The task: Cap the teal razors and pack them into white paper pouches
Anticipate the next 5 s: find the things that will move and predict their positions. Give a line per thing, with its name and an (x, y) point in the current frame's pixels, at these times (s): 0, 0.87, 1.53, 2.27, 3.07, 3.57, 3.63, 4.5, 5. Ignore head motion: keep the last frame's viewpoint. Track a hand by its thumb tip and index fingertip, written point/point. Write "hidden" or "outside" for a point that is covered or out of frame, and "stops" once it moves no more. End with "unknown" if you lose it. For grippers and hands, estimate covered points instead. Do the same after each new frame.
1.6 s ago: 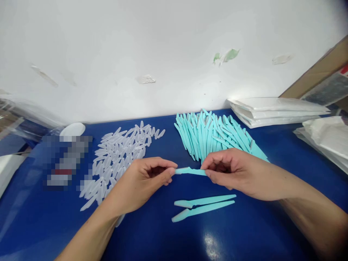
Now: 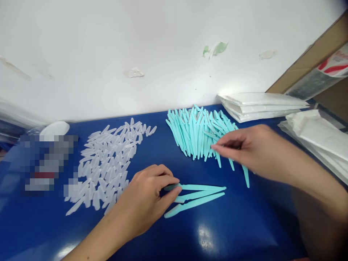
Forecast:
teal razor: hidden hidden (201, 162) (196, 168) (199, 169) (197, 176) (197, 177) (201, 190) (199, 198)
translucent razor cap: (173, 187) (175, 194) stops
translucent razor cap: hidden (136, 144) (154, 154) (171, 164) (171, 164) (177, 177) (177, 179) (176, 191) (175, 198)
left hand: (181, 186)/(185, 188) (142, 144)/(142, 138) (156, 153)/(152, 154) (174, 164)/(171, 164) (169, 167)/(171, 166) (176, 179)/(179, 184) (174, 180)/(177, 187) (195, 218)/(200, 205) (178, 197)/(185, 181)

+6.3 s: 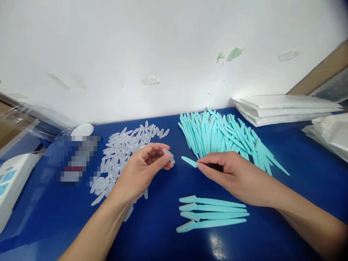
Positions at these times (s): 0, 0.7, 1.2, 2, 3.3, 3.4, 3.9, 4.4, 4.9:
teal razor: (207, 168) (210, 170) (212, 177) (212, 177) (210, 194) stops
teal razor: hidden hidden hidden hidden (237, 145) (237, 144) (217, 163) (207, 169) (207, 168)
translucent razor cap: (169, 155) (177, 160) (192, 175) (196, 177) (188, 195) stops
translucent razor cap: hidden hidden hidden hidden hidden hidden (149, 145) (172, 153) (183, 161)
left hand: (172, 154)/(169, 151) (173, 159)/(173, 158) (191, 176)/(194, 179) (193, 172)/(193, 180) (142, 146)/(141, 146) (146, 147)/(145, 146) (151, 146)/(152, 147) (171, 149)/(167, 148) (184, 160)/(179, 160)
right hand: (197, 169)/(202, 182) (200, 171)/(213, 184) (201, 183)/(203, 192) (204, 182)/(207, 192) (232, 148)/(236, 146) (233, 146)/(236, 148) (210, 167)/(219, 170) (200, 171)/(207, 176) (201, 175)/(207, 178)

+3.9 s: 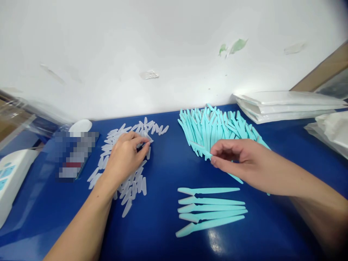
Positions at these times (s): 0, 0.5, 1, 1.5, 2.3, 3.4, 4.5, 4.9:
teal razor: (216, 161) (206, 166) (206, 166) (206, 178) (208, 189) stops
teal razor: hidden hidden hidden hidden hidden (224, 140) (202, 153) (202, 153)
translucent razor cap: (148, 142) (171, 150) (182, 159) (187, 178) (185, 187) stops
translucent razor cap: hidden hidden hidden hidden hidden (153, 149) (167, 150) (166, 150)
left hand: (150, 143)/(150, 144) (170, 146)/(166, 145) (182, 157)/(178, 158) (184, 179)/(186, 186) (149, 142)/(149, 144) (158, 150)/(157, 146) (162, 152)/(166, 148) (161, 152)/(164, 148)
right hand: (209, 165)/(218, 168) (199, 169)/(206, 174) (200, 172)/(206, 175) (203, 177)/(207, 189) (253, 132)/(259, 134) (228, 153)/(230, 154) (217, 160)/(215, 160) (218, 161)/(215, 161)

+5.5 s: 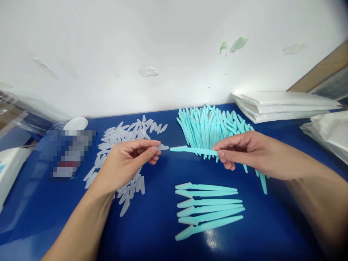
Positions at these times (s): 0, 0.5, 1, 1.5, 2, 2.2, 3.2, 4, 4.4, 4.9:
teal razor: (201, 151) (200, 152) (201, 154) (204, 147) (203, 151) (201, 154) (204, 177) (203, 182) stops
translucent razor cap: (162, 147) (167, 151) (175, 153) (166, 144) (165, 149) (169, 151) (183, 178) (181, 181) stops
left hand: (158, 148)/(160, 145) (165, 152)/(167, 148) (168, 158)/(173, 154) (158, 148)/(164, 145) (159, 147)/(147, 150) (160, 149)/(146, 153) (180, 177)/(178, 187) (165, 159)/(169, 159) (162, 153)/(162, 159) (161, 153)/(160, 158)
right hand: (217, 159)/(214, 160) (216, 162)/(213, 162) (215, 163)/(211, 162) (221, 157)/(216, 157) (219, 160)/(215, 161) (218, 162)/(214, 163) (213, 177)/(220, 188) unknown

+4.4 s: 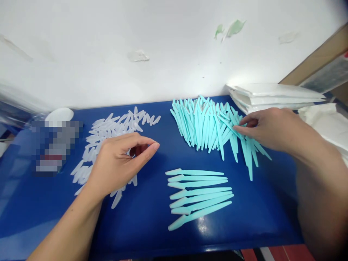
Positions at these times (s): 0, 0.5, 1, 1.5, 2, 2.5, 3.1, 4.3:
teal razor: (239, 130) (237, 131) (238, 130) (241, 128) (199, 146) (196, 152) (192, 148) (194, 148)
translucent razor cap: hidden hidden hidden hidden hidden (139, 130) (160, 147) (170, 146)
left hand: (154, 145)/(154, 151) (152, 144)/(152, 150) (154, 146)/(154, 151) (152, 144)/(152, 149) (129, 131)/(133, 129) (140, 131)/(143, 130) (157, 143)/(160, 147) (164, 148)/(166, 143)
right hand: (235, 128)/(241, 129) (233, 129)/(237, 130) (234, 128)/(233, 129) (240, 126)/(239, 127) (208, 162)/(207, 157) (200, 156)/(209, 154) (194, 151)/(190, 153) (193, 149)/(189, 152)

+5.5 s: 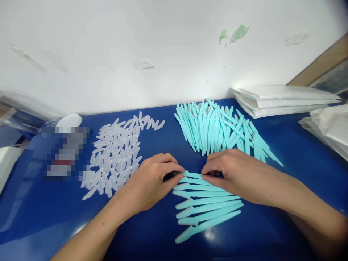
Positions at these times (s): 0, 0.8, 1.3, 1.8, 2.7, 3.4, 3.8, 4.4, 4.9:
teal razor: hidden hidden hidden (239, 134) (213, 153) (206, 156) (206, 156) (203, 162) (199, 168)
translucent razor cap: hidden hidden hidden (160, 125) (163, 142) (141, 151) (155, 151) (164, 156) (179, 168)
left hand: (182, 173)/(187, 173) (191, 187)/(196, 181) (190, 182)/(195, 176) (138, 135)/(139, 136) (164, 144)/(167, 139) (142, 150)/(142, 149) (155, 153)/(151, 147) (165, 156)/(167, 155) (182, 163)/(178, 160)
right hand: (203, 176)/(207, 186) (224, 141)/(228, 144) (250, 123)/(254, 126) (231, 133)/(237, 135) (209, 158)/(217, 161) (204, 164)/(215, 166) (204, 163)/(215, 166) (203, 170)/(210, 173) (199, 173)/(208, 180)

